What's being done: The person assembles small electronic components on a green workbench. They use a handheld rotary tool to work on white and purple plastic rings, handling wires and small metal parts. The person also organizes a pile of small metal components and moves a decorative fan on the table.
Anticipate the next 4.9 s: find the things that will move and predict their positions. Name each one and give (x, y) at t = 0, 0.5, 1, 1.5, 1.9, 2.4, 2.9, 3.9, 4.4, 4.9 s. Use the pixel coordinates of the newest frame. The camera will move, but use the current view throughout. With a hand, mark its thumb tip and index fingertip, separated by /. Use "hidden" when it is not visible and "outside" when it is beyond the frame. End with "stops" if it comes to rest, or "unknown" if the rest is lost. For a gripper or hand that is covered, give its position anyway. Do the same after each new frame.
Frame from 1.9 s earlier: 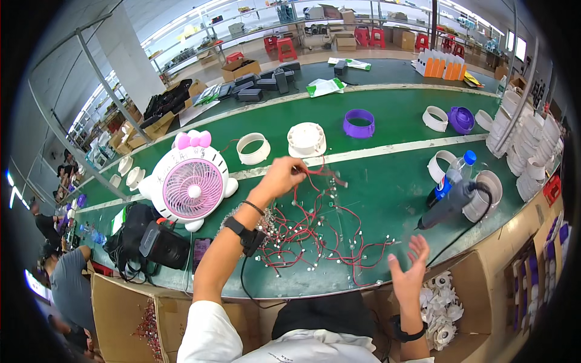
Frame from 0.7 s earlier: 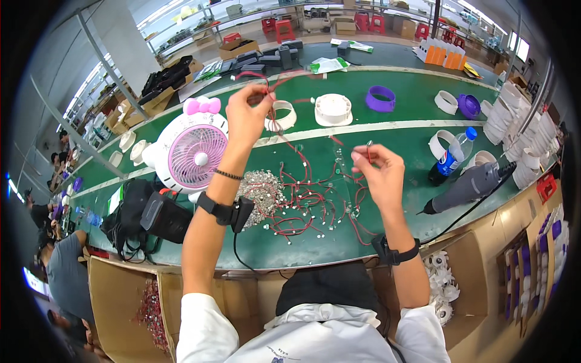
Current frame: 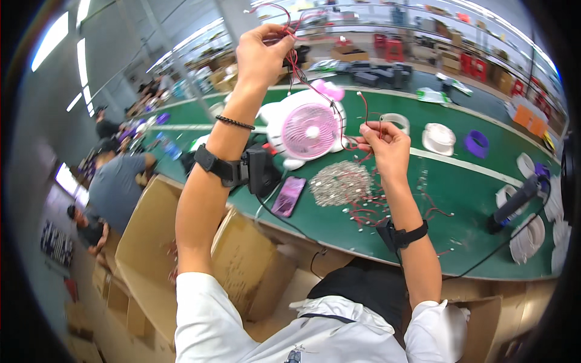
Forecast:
bunch of red wires: (290, 38) (144, 207) hidden hidden hidden hidden hidden hidden hidden hidden
red wire with connector: (366, 130) (180, 206) hidden hidden hidden hidden hidden hidden hidden hidden
bunch of red wires: (370, 211) (370, 211) (370, 211) (380, 200) (389, 170) (397, 140) (292, 102) hidden hidden hidden
small bunch of red wires: hidden hidden hidden hidden hidden hidden hidden (384, 194) (383, 190) (384, 153)
left hand: (292, 39)/(288, 34) (144, 199)/(137, 193) (360, 239)/(363, 201) (362, 211)/(367, 204) (367, 168)/(372, 163) (380, 137)/(381, 131) (275, 109)/(278, 95) (356, 194)/(366, 179) (349, 178)/(353, 171) (343, 146)/(342, 141)
right hand: (365, 126)/(365, 124) (179, 215)/(186, 204) (396, 222)/(408, 201) (392, 194)/(391, 183) (404, 167)/(404, 158) (407, 140)/(410, 132) (299, 101)/(298, 86) (397, 198)/(404, 189) (395, 188)/(401, 190) (399, 160)/(400, 162)

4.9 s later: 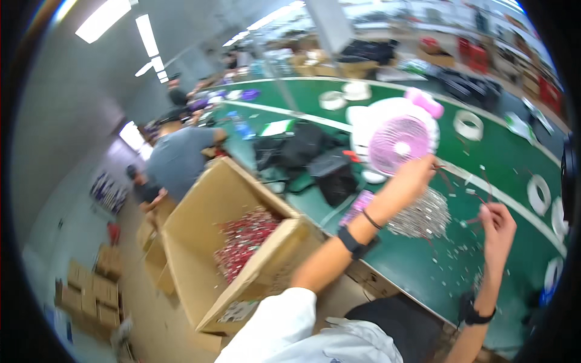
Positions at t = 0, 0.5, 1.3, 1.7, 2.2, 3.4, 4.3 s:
small bunch of red wires: (472, 195) (383, 235) (348, 256) (360, 257) (380, 258) (401, 270) hidden
red wires with connectors: hidden (484, 281) (484, 281) (484, 281) (484, 281) (475, 294) hidden
left hand: (434, 174)/(433, 168) (381, 236)/(393, 235) (358, 245)/(363, 253) (372, 247)/(381, 255) (390, 248)/(392, 264) (416, 268)/(415, 281) (375, 246)/(383, 224)
right hand: (485, 209)/(485, 210) (386, 252)/(388, 246) (431, 254)/(439, 246) (427, 246)/(431, 245) (491, 278)/(501, 262) (468, 311)/(473, 313) (497, 243)/(512, 234)

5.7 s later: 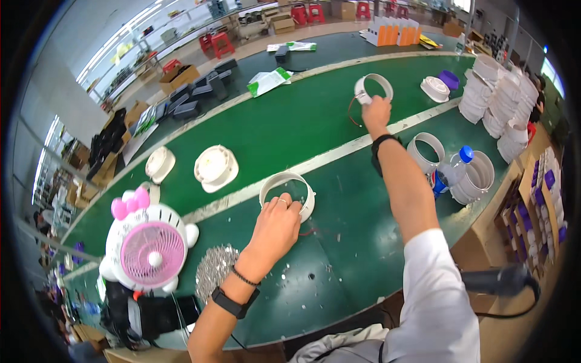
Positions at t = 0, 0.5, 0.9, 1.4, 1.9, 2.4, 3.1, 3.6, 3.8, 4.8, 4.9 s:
gray electric screwdriver: (490, 281) (490, 281) (490, 281) (490, 281) (490, 281) (443, 271) (327, 354) (305, 336) (303, 328) (275, 344) (269, 340)
white plastic ring: (287, 197) (290, 217) (290, 217) (290, 217) (290, 217) (290, 217) (314, 240) (320, 252) (321, 251) (318, 255) (318, 256)
white plastic ring: (373, 91) (357, 179) stops
red wire with connector: (309, 232) (324, 236) (324, 236) (324, 236) (324, 236) (324, 236) (342, 251) (343, 280) (342, 283) (336, 287) (334, 289)
left hand: (301, 216)/(301, 210) (302, 251)/(291, 231) (320, 312)/(276, 292) (299, 288)/(275, 267) (294, 281)/(286, 254) (337, 325)/(335, 295) (324, 265)/(324, 255) (334, 279)/(335, 272) (334, 279)/(335, 272) (326, 278)/(322, 266) (323, 280)/(319, 268)
right hand: (372, 105)/(376, 104) (360, 216)/(375, 190) (289, 281)/(299, 249) (298, 288)/(290, 268) (439, 268)/(465, 245) (454, 215)/(470, 184) (378, 252)/(389, 237) (359, 282)/(362, 253) (349, 283)/(354, 254) (348, 301)/(357, 261) (335, 296)/(347, 261)

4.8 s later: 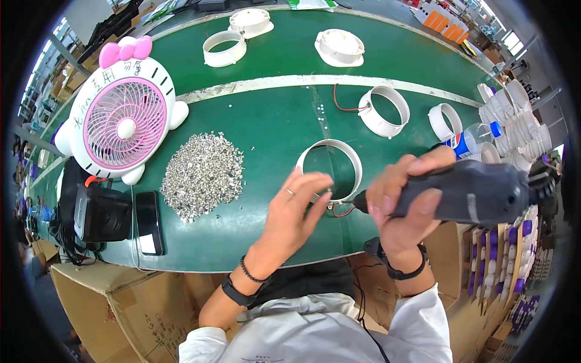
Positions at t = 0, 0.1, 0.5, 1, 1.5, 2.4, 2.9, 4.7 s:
gray electric screwdriver: (454, 193) (435, 188) (405, 182) (403, 187) (433, 196) (504, 231) (499, 241) (481, 209)
white plastic ring: (329, 171) (329, 171) (330, 171) (329, 172) (331, 172) (332, 175) (298, 101) (271, 51)
red wire with connector: (343, 214) (342, 215) (343, 216) (342, 215) (344, 215) (330, 280) stops
left hand: (329, 203)/(332, 185) (327, 204)/(329, 185) (328, 211)/(331, 202) (328, 212)/(331, 202) (330, 206)/(331, 196) (337, 212)/(342, 202) (298, 132)/(302, 118) (312, 35)/(316, 23)
right hand: (423, 200)/(416, 163) (399, 194)/(401, 162) (381, 185)/(387, 161) (389, 192)/(390, 169) (400, 190)/(403, 162) (488, 212)/(477, 195) (488, 235)/(478, 214) (461, 214)/(452, 197)

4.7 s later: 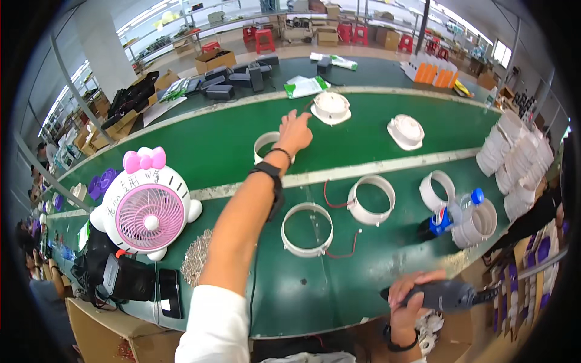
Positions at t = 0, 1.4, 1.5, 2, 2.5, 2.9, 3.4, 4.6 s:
gray electric screwdriver: (436, 295) hidden hidden hidden (446, 322) (450, 332) (449, 322) (403, 283)
white plastic ring: (271, 148) (319, 144) stops
white plastic ring: (307, 230) (307, 230) (307, 230) (307, 230) (307, 230) (307, 230) (307, 230) (316, 251)
red wire with connector: (322, 347) (322, 347) (322, 347) (322, 347) (322, 347) (335, 345) outside hidden
left hand: (305, 130)/(308, 116) (48, 234)/(53, 233) (52, 233)/(56, 231) outside/(184, 360) outside/(303, 353) (308, 351)/(320, 344) unknown
right hand: (418, 299)/(421, 279) (430, 284)/(417, 290) (435, 287)/(421, 294) (442, 282)/(423, 292) (448, 323)/(441, 302) (448, 332)/(445, 313) (448, 323)/(443, 302) (378, 285)/(383, 264)

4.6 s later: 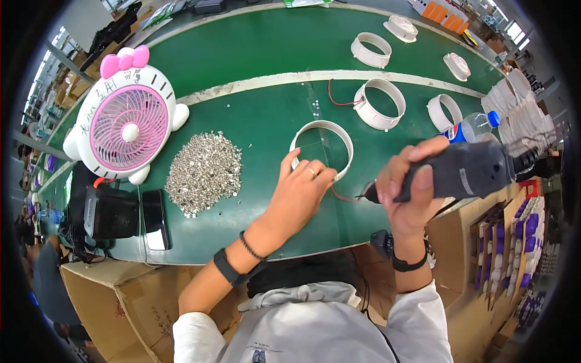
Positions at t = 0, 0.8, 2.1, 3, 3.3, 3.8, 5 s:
gray electric screwdriver: (447, 174) (409, 173) (387, 178) (438, 172) (461, 190) (474, 215) (482, 232)
white plastic ring: (322, 152) (326, 165) (330, 168) (331, 166) (333, 172) (337, 174) (343, 172)
left hand: (329, 187)/(334, 177) (332, 203)/(336, 192) (334, 207)/(330, 198) (326, 199)/(329, 193) (332, 203)/(333, 190) (318, 208)/(327, 200) (329, 206)/(338, 191)
right hand: (422, 171)/(417, 152) (376, 169)/(382, 154) (362, 181)/(360, 157) (432, 169)/(413, 145) (465, 191)/(437, 164) (470, 214)/(455, 187) (478, 235)/(466, 206)

